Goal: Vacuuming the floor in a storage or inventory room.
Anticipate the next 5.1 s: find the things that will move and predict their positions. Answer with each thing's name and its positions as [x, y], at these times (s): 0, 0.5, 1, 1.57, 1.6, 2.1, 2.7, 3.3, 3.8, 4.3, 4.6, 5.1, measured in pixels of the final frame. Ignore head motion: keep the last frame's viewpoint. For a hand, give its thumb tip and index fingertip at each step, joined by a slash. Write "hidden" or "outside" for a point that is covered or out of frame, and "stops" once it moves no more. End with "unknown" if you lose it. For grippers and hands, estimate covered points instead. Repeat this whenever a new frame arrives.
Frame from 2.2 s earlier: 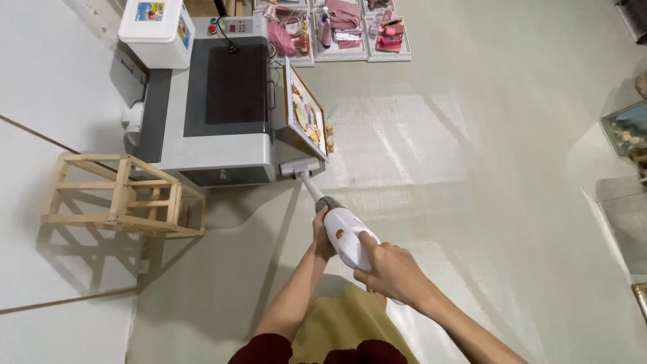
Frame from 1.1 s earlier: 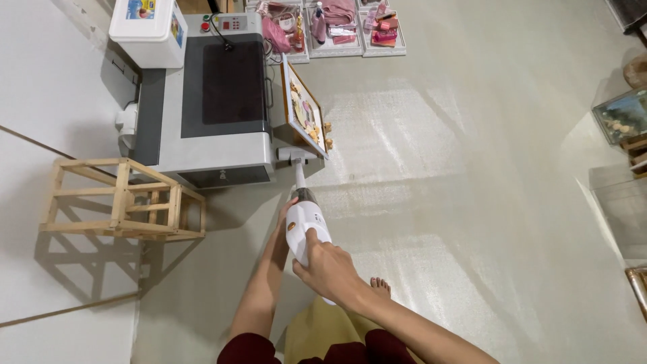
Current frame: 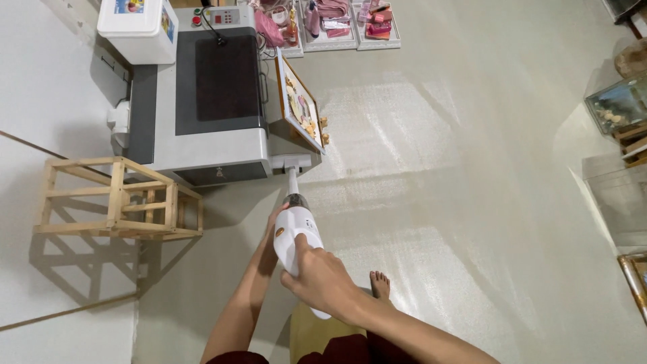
white stick vacuum cleaner: [297, 220] [309, 223] [355, 212] [371, 190] [374, 189] [415, 177] [413, 168] [395, 148] [390, 146] [417, 154] [412, 167] [351, 198]
right hand: [289, 276]/[302, 249] [311, 279]/[319, 251] [399, 264]/[386, 231] [432, 227]/[418, 202] [436, 227]/[421, 202] [502, 194]/[480, 174] [499, 176]/[475, 161] [476, 153]/[453, 136] [469, 152]/[452, 134] [509, 155]/[480, 135] [505, 171]/[477, 147] [419, 224]/[404, 196]

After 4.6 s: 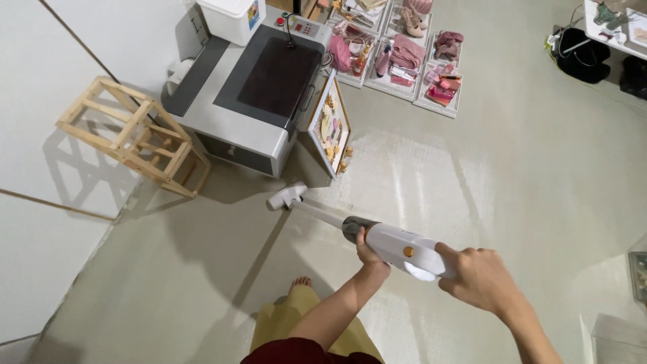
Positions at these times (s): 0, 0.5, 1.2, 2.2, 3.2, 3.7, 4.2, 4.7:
white stick vacuum cleaner: [376, 236] [301, 238] [209, 232] [118, 210] [123, 231] [122, 227] [143, 212] [158, 233]
left hand: [359, 231]/[375, 227] [296, 226]/[316, 227] [219, 216]/[244, 226] [119, 197]/[140, 204] [135, 214]/[152, 224] [136, 210]/[152, 226] [159, 198]/[175, 208] [173, 220]/[195, 231]
right hand: [451, 283]/[435, 245] [336, 296]/[337, 260] [181, 290]/[205, 264] [30, 255]/[82, 235] [49, 297]/[95, 266] [44, 294]/[91, 260] [64, 269]/[104, 239] [98, 302]/[136, 260]

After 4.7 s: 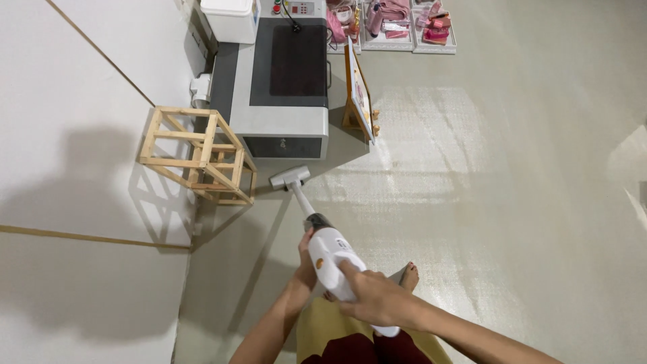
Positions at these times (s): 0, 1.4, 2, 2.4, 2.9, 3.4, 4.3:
white stick vacuum cleaner: [326, 240] [476, 244] [536, 231] [517, 192] [483, 162] [518, 192] [489, 164]
left hand: [312, 228]/[335, 232] [458, 226]/[468, 238] [504, 219]/[521, 233] [490, 186]/[507, 198] [464, 158]/[475, 172] [497, 194]/[511, 215] [478, 163]/[486, 178]
right hand: [348, 308]/[342, 264] [496, 300]/[503, 280] [610, 279]/[604, 258] [572, 228]/[566, 207] [515, 186]/[518, 177] [566, 200]/[579, 205] [485, 175]/[504, 173]

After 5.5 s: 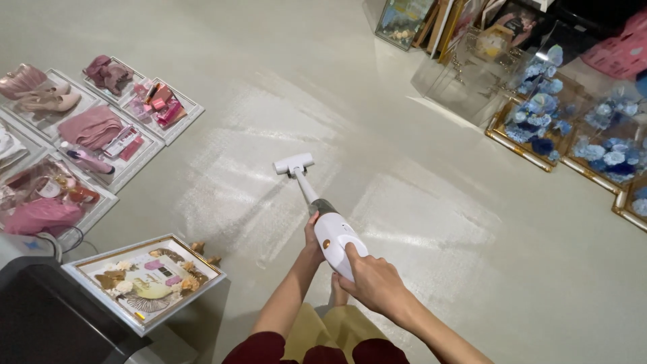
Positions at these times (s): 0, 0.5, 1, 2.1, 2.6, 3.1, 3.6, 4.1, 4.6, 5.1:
white stick vacuum cleaner: [330, 223] [342, 204] [369, 232] [315, 154] [361, 213] [339, 169] [352, 192] [385, 257] [382, 187] [407, 186]
left hand: [316, 211]/[338, 215] [327, 196]/[348, 199] [353, 224]/[374, 231] [307, 154]/[326, 163] [358, 203]/[373, 225] [336, 165]/[353, 178] [347, 185]/[365, 200] [374, 246]/[395, 265] [374, 181]/[387, 194] [397, 181]/[414, 199]
right hand: [341, 279]/[352, 248] [370, 249]/[372, 219] [409, 278]/[417, 250] [321, 182]/[330, 164] [384, 253]/[405, 233] [323, 197]/[341, 183] [345, 228]/[362, 212] [392, 317]/[414, 299] [374, 215]/[393, 202] [408, 218]/[425, 202]

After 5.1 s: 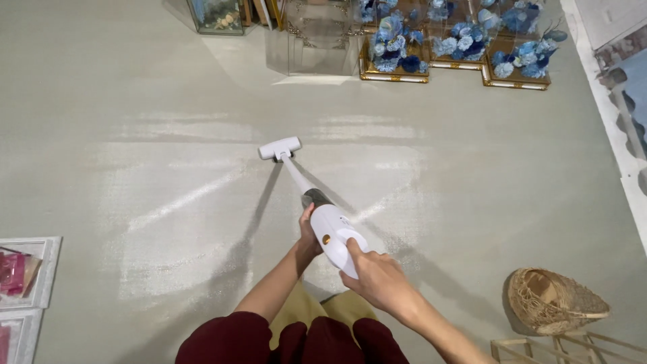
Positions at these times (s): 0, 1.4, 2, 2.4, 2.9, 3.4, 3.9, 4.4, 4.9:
white stick vacuum cleaner: [326, 215] [313, 182] [333, 169] [336, 134] [405, 134] [389, 91] [334, 58] [381, 77] [374, 50]
left hand: [312, 203]/[338, 208] [306, 173]/[330, 181] [328, 162]/[352, 169] [326, 130]/[347, 135] [390, 132]/[415, 133] [370, 92]/[391, 92] [316, 63]/[342, 61] [370, 77]/[390, 84] [362, 56]/[379, 62]
right hand: [347, 276]/[354, 241] [320, 231]/[331, 205] [341, 208]/[357, 183] [351, 167]/[359, 144] [467, 154]/[462, 133] [452, 100]/[440, 81] [381, 67]/[371, 49] [443, 73]/[439, 67] [436, 32]/[428, 25]

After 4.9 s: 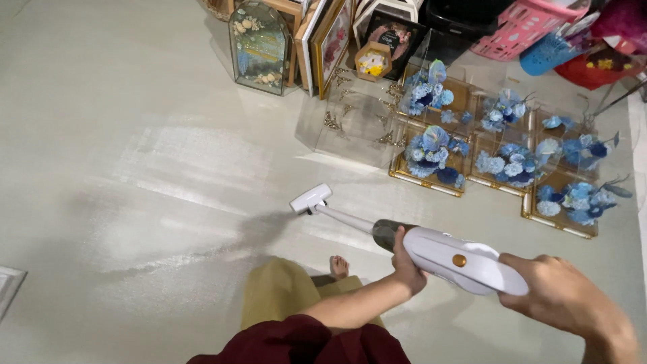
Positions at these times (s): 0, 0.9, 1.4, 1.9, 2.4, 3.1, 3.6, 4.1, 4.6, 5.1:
white stick vacuum cleaner: [416, 243] [376, 182] [383, 169] [286, 147] [272, 163] [269, 201] [239, 172] [226, 177] [232, 159] [235, 184]
left hand: [399, 229]/[418, 235] [356, 175]/[376, 171] [364, 163]/[376, 164] [275, 144]/[295, 139] [270, 156]/[292, 158] [275, 187]/[301, 202] [249, 160]/[268, 174] [243, 170]/[260, 189] [247, 149]/[261, 165] [251, 176]/[268, 198]
right hand: [509, 299]/[497, 271] [447, 214]/[435, 196] [463, 180]/[445, 161] [335, 164]/[328, 148] [305, 192]/[310, 171] [278, 250]/[302, 216] [209, 218]/[238, 198] [165, 211]/[210, 193] [181, 189]/[216, 175] [178, 220]/[222, 205]

